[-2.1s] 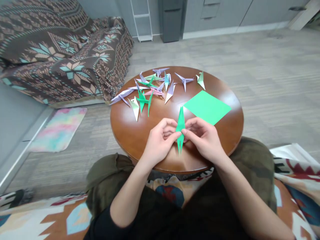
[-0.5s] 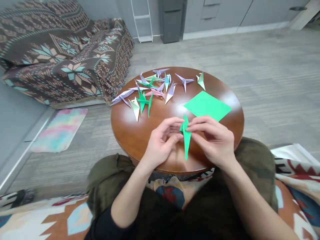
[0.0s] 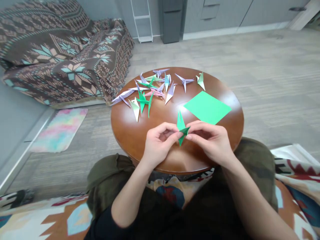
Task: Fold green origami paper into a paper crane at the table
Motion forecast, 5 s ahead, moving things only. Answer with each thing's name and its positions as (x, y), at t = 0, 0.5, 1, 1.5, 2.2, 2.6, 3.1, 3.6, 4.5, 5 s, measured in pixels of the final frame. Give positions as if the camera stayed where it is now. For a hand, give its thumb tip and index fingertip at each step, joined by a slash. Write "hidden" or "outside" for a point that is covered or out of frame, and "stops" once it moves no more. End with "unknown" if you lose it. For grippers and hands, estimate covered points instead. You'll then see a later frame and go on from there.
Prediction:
left hand: (186, 133)/(180, 134) (187, 135)/(180, 136) (190, 143)/(182, 133) (188, 140)/(182, 134) (186, 136)/(183, 134) stops
right hand: (184, 137)/(185, 135) (182, 138)/(189, 135) (182, 134)/(188, 135) (184, 131)/(187, 133) (184, 132)/(183, 135) (184, 133)/(181, 136) (184, 133)/(189, 137) (184, 133)/(188, 136) (186, 133)/(187, 132) (184, 133)/(188, 127)

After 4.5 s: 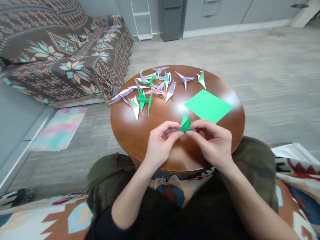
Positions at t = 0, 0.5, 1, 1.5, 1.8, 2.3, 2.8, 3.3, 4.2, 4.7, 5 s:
green origami crane: (186, 124) (185, 124) (181, 123) (181, 124) (181, 128) (179, 146) (183, 149) (182, 152) (177, 150) (175, 145) (179, 139)
left hand: (186, 133)/(183, 129) (188, 133)/(182, 129) (182, 131)/(179, 139) (180, 131)/(181, 133) (182, 133)/(185, 130) (187, 136)/(185, 134) (191, 143)/(183, 139) (192, 143)/(186, 142) (192, 139)/(184, 136) (184, 132)/(177, 131) (184, 132)/(180, 132)
right hand: (187, 131)/(188, 131) (185, 132)/(189, 125) (183, 131)/(187, 142) (191, 124)/(188, 128) (184, 132)/(185, 130) (180, 141)/(186, 143) (185, 140)/(188, 137) (185, 144)/(190, 140) (188, 138)/(188, 141) (185, 139)/(175, 135) (185, 137)/(185, 131)

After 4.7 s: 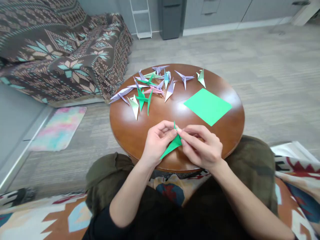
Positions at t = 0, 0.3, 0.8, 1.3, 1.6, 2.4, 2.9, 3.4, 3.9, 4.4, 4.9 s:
green origami crane: (174, 144) (178, 138) (175, 132) (175, 124) (176, 123) (171, 122) (173, 128) (172, 130) (173, 130) (173, 121) (171, 121)
left hand: (183, 131)/(176, 131) (183, 131)/(179, 132) (181, 134)/(185, 136) (181, 134)/(184, 138) (182, 135)/(185, 138) (181, 133)/(184, 137) (182, 133)/(184, 136) (181, 131)/(182, 133) (181, 131)/(183, 134) (182, 134)/(186, 138) (181, 134)/(185, 137)
right hand: (184, 139)/(174, 134) (184, 137)/(184, 130) (182, 138)/(188, 139) (183, 142)/(188, 141) (183, 143)/(189, 141) (186, 140)/(188, 139) (183, 137)/(187, 132) (189, 133)/(182, 135) (186, 135)/(186, 136) (183, 140)/(193, 136) (186, 138)/(195, 135)

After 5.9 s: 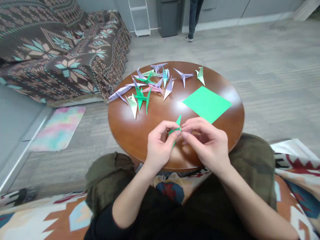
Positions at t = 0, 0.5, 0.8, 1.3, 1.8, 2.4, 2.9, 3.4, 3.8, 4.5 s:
green origami crane: (177, 129) (176, 140) (176, 143) (173, 145) (177, 143) (182, 142) (182, 143) (182, 143) (180, 146) (180, 148)
left hand: (182, 130)/(181, 131) (182, 129)/(177, 130) (187, 131)/(180, 131) (181, 127)/(178, 131) (185, 131)/(183, 129) (190, 137)/(184, 131) (191, 138)/(185, 132) (188, 138)/(184, 134) (186, 132)/(183, 132) (189, 134)/(182, 132)
right hand: (183, 134)/(182, 135) (182, 133)/(182, 133) (183, 132)/(185, 135) (181, 135)/(181, 139) (185, 131)/(187, 135) (188, 127)/(188, 131) (191, 128)/(189, 129) (186, 131)/(184, 131) (186, 132)/(185, 133) (185, 132)/(187, 135)

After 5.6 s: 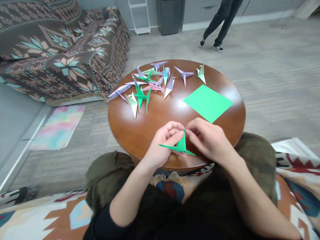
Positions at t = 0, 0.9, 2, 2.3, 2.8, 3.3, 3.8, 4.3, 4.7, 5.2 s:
green origami crane: (181, 145) (182, 140) (179, 120) (175, 120) (177, 111) (156, 85) (158, 87) stops
green paper sheet: (207, 103) (207, 103) (207, 103) (207, 103) (207, 103) (205, 99) (203, 100) (174, 118) (175, 133) (175, 144)
left hand: (189, 132)/(183, 130) (189, 133)/(183, 132) (178, 128)/(172, 123) (175, 126)/(169, 124) (181, 106)/(176, 105) (157, 82)/(154, 77) (167, 85)/(167, 83) (170, 116)/(170, 114) (171, 124)/(173, 123) (168, 125)/(165, 121)
right hand: (187, 133)/(188, 136) (187, 131)/(189, 134) (182, 125)/(183, 124) (178, 128)/(181, 133) (182, 111)/(181, 116) (195, 109)/(195, 103) (200, 103)/(197, 102) (174, 137)/(170, 125) (178, 125)/(181, 121) (175, 133)/(177, 142)

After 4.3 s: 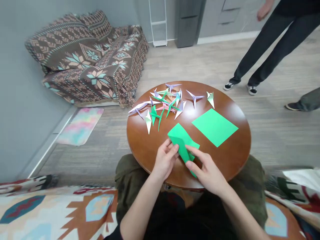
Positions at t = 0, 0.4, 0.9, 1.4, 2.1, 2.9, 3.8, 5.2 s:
green paper sheet: (184, 143) (184, 156) (183, 166) (187, 165) (186, 152) (190, 162) (191, 166) (187, 141)
left hand: (181, 144)/(181, 138) (181, 151)/(182, 147) (179, 150)/(176, 145) (177, 152)/(175, 148) (171, 151)/(167, 149) (189, 152)/(190, 153) (190, 155)/(190, 154) (180, 146)/(181, 138)
right hand: (182, 160)/(179, 148) (186, 151)/(189, 147) (184, 157)/(184, 163) (191, 158)/(194, 163) (198, 151)/(202, 138) (194, 151)/(194, 150) (194, 150)/(196, 152) (189, 145)/(196, 135)

